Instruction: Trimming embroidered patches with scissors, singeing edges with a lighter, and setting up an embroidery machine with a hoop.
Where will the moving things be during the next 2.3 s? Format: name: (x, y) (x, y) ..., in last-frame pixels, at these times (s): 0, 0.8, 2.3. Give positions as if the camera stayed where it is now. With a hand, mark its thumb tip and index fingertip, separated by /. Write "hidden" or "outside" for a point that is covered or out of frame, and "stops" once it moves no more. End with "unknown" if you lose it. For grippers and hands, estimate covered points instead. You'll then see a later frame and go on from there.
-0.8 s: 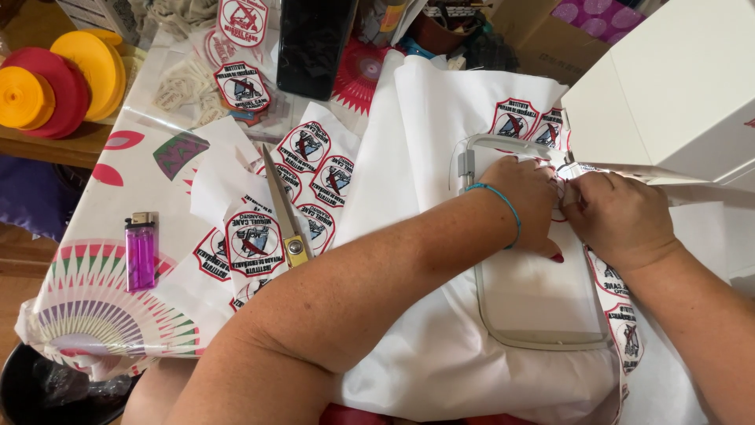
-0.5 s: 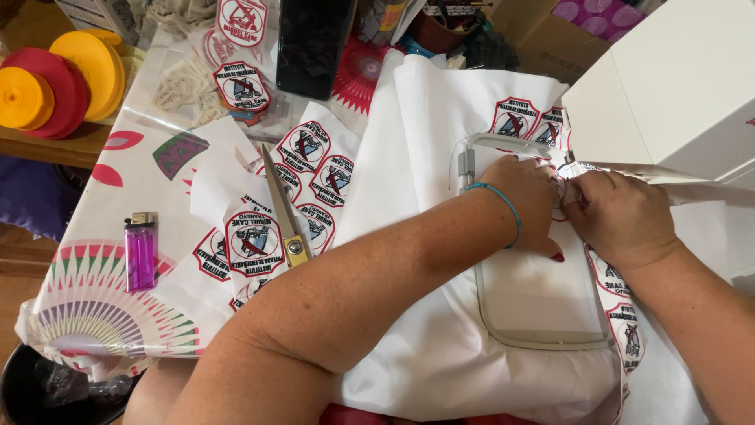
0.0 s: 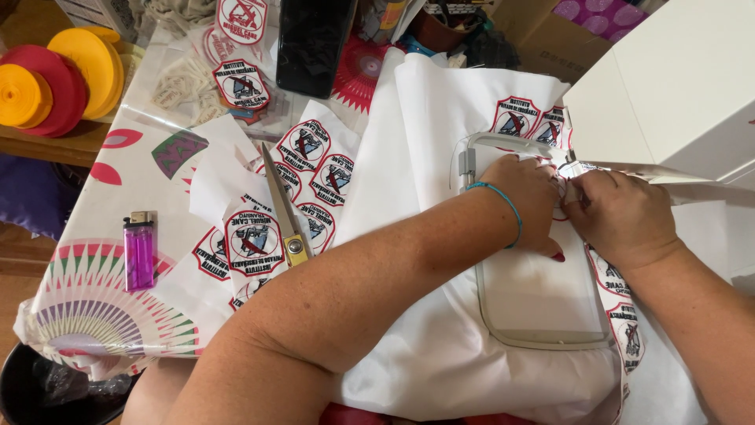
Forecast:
left hand: (568, 259)/(553, 193) (565, 262)/(555, 189) (572, 257)/(569, 181)
right hand: (582, 187)/(591, 203) (584, 181)/(590, 194) outside

